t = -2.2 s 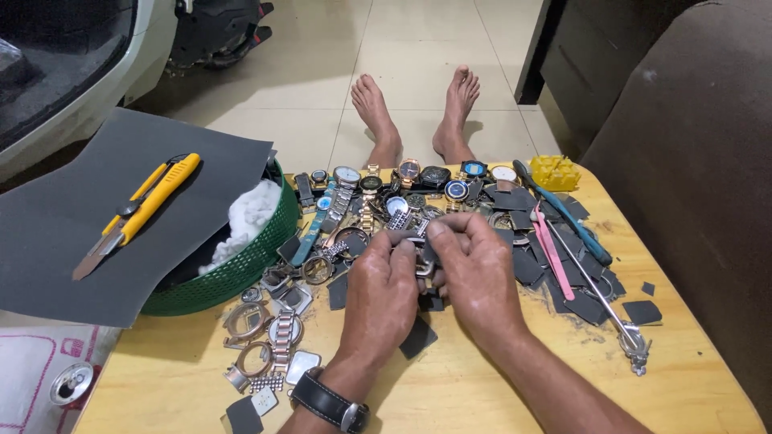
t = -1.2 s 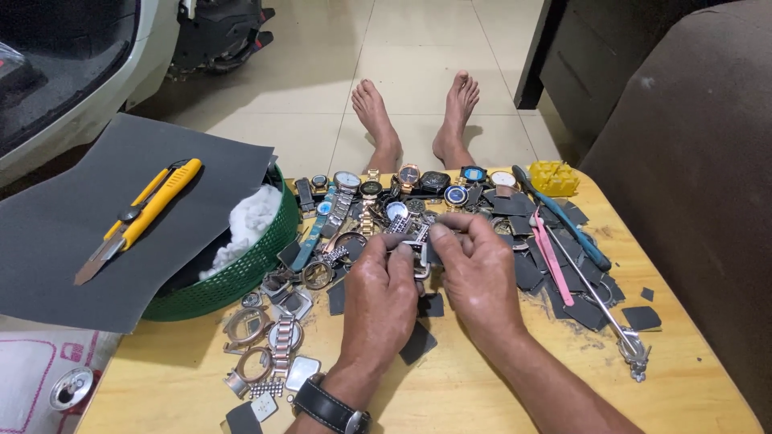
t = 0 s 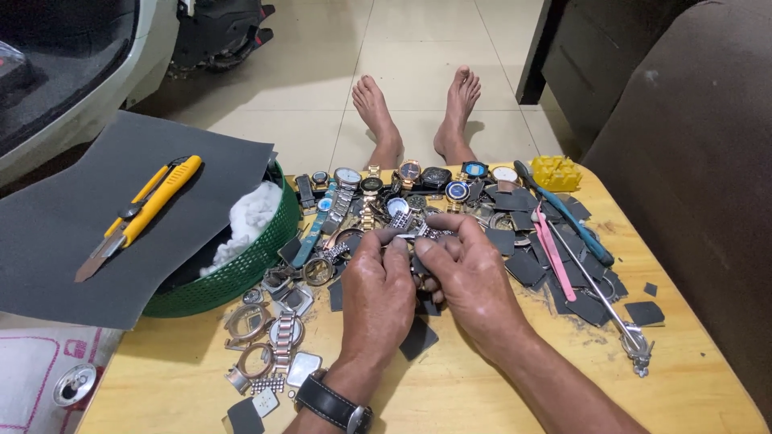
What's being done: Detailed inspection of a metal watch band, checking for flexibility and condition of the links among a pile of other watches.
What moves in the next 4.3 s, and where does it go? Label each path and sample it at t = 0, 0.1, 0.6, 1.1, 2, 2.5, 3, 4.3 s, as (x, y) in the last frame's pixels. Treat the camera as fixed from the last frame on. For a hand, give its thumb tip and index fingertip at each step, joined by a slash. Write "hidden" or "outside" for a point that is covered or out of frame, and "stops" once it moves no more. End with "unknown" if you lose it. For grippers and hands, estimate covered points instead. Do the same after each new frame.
left hand: (401, 246)/(405, 236) (402, 248)/(410, 240) (402, 246)/(407, 235) (396, 245)/(402, 239) (399, 246)/(391, 223) (402, 250)/(407, 226) (408, 249)/(417, 240) (405, 245)/(408, 235)
right hand: (421, 249)/(426, 222) (423, 244)/(429, 222) (422, 250)/(428, 222) (415, 259)/(423, 224) (420, 255)/(427, 225) (425, 243)/(428, 225) (428, 236)/(433, 224) (435, 237)/(431, 215)

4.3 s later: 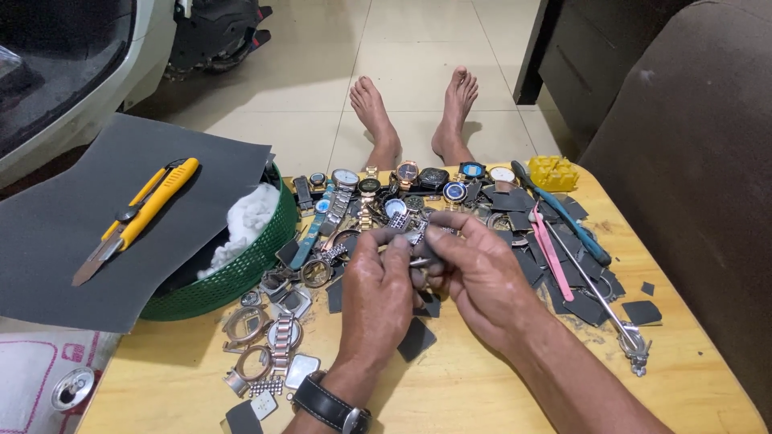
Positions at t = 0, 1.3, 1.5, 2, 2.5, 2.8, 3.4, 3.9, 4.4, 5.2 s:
left hand: (404, 245)/(407, 235) (409, 247)/(415, 248) (409, 246)/(416, 247) (407, 246)/(403, 246) (407, 245)/(401, 246) (404, 246)/(393, 219) (404, 247)/(405, 236) (410, 250)/(406, 246) (400, 244)/(395, 241) (410, 251)/(410, 229)

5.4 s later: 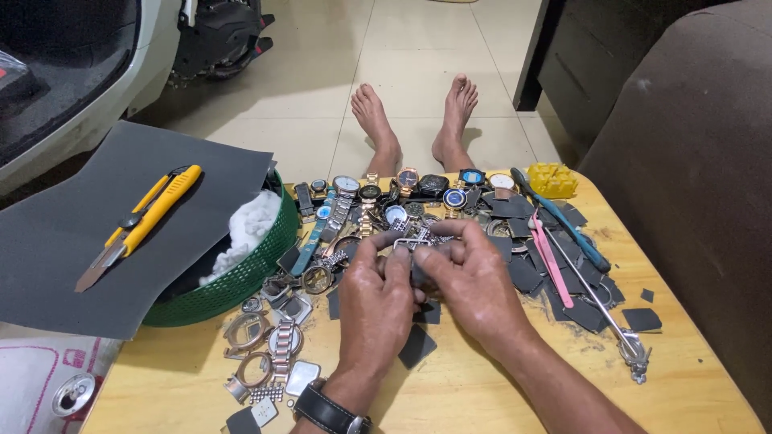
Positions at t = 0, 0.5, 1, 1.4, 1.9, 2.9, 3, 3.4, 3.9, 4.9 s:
square silver watch case: (410, 253) (413, 258) (415, 260) (420, 264) (411, 261) (416, 261) (425, 263) (420, 261) (426, 261) (415, 259)
small dark sandpaper piece: (420, 271) (428, 253) (425, 262) (428, 254) (418, 272) (428, 263) (434, 251) (429, 257) (433, 250) (427, 257)
left hand: (404, 258)/(401, 236) (409, 256)/(402, 242) (405, 256)/(398, 244) (413, 257)/(419, 258) (403, 255)/(403, 253) (408, 253)/(415, 247) (418, 261)/(416, 239) (406, 259)/(415, 247) (419, 261)/(419, 239) (407, 257)/(409, 243)
right hand: (423, 257)/(430, 229) (431, 239)/(436, 226) (428, 249)/(431, 230) (429, 239)/(436, 228) (421, 257)/(429, 231) (431, 249)/(438, 224) (435, 237)/(442, 224) (430, 243)/(437, 226) (434, 236)/(440, 226) (428, 244)/(433, 227)

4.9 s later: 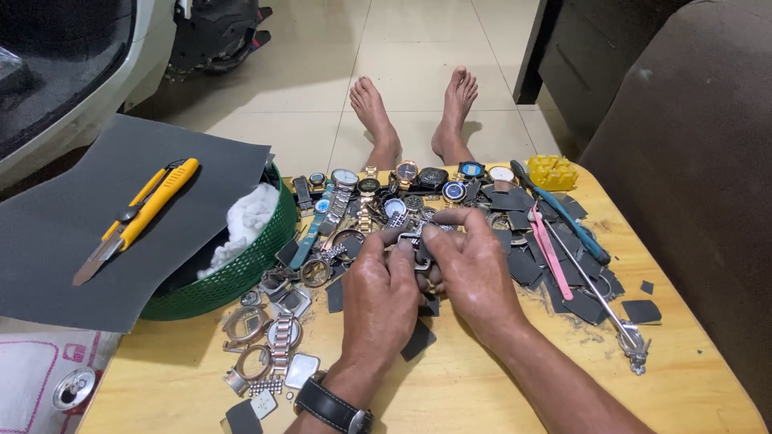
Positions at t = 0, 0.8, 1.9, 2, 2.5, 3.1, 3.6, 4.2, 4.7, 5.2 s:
small dark sandpaper piece: (426, 250) (424, 257) (425, 256) (423, 258) (424, 257) (424, 255) (426, 248) (428, 245) (425, 263) (420, 264)
left hand: (406, 249)/(408, 236) (405, 248)/(405, 229) (408, 249)/(415, 242) (406, 248)/(412, 239) (406, 249)/(413, 239) (406, 247)/(408, 236) (409, 250)/(409, 239) (412, 249)/(409, 236) (407, 247)/(390, 223) (406, 247)/(404, 242)
right hand: (427, 236)/(433, 220) (428, 241)/(433, 218) (428, 239)/(433, 220) (427, 244)/(433, 221) (426, 241)/(434, 221) (426, 239)/(435, 222) (430, 231)/(440, 221) (429, 231)/(437, 220) (428, 247)/(435, 224) (421, 251)/(433, 220)

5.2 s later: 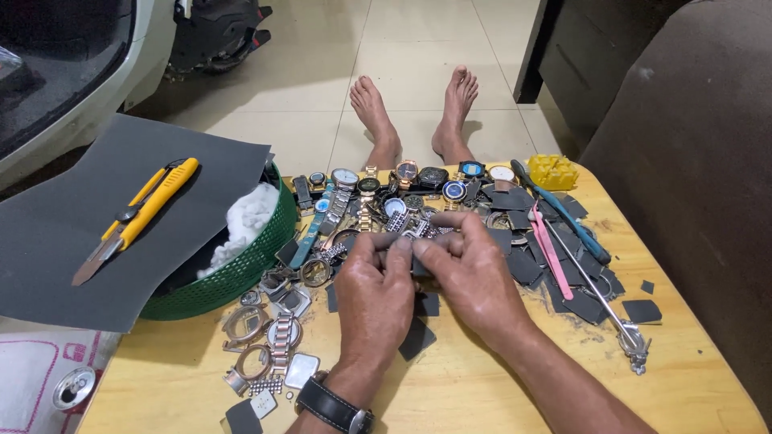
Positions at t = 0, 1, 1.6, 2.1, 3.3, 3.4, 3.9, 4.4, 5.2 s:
small dark sandpaper piece: (420, 264) (425, 255) (429, 245) (428, 251) (424, 258) (430, 248) (423, 258) (433, 247) (427, 250)
left hand: (406, 247)/(404, 242) (401, 248)/(406, 235) (415, 251)/(415, 238) (410, 249)/(413, 236) (403, 244)/(401, 231) (415, 250)/(413, 238) (404, 244)/(397, 234) (415, 253)/(418, 237) (406, 248)/(418, 236)
right hand: (420, 251)/(433, 220) (424, 244)/(431, 226) (430, 232)/(438, 219) (431, 237)/(439, 217) (426, 244)/(435, 224) (431, 235)/(441, 222) (426, 246)/(434, 226) (438, 235)/(446, 219) (433, 236)/(435, 226)

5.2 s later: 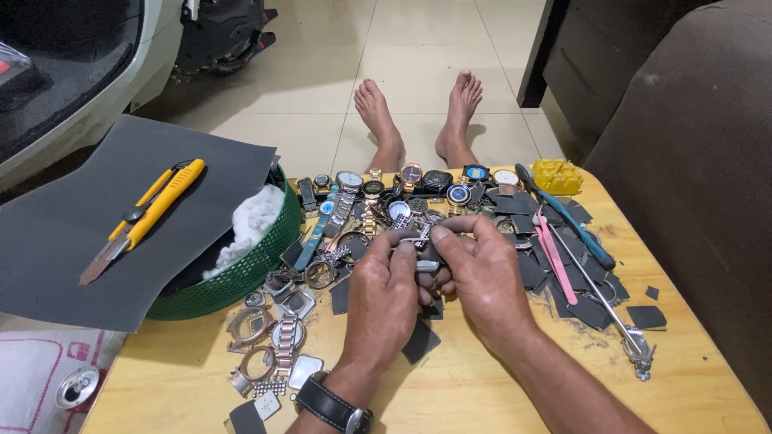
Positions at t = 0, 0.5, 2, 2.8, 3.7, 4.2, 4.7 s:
square silver watch case: (420, 254) (420, 247) (412, 243) (410, 248) (416, 254) (377, 235) (372, 248)
left hand: (410, 250)/(422, 238) (405, 242)/(416, 245) (406, 248)/(403, 226) (401, 248)/(399, 225) (403, 250)/(404, 236) (369, 232)/(373, 220) (306, 266)/(303, 247)

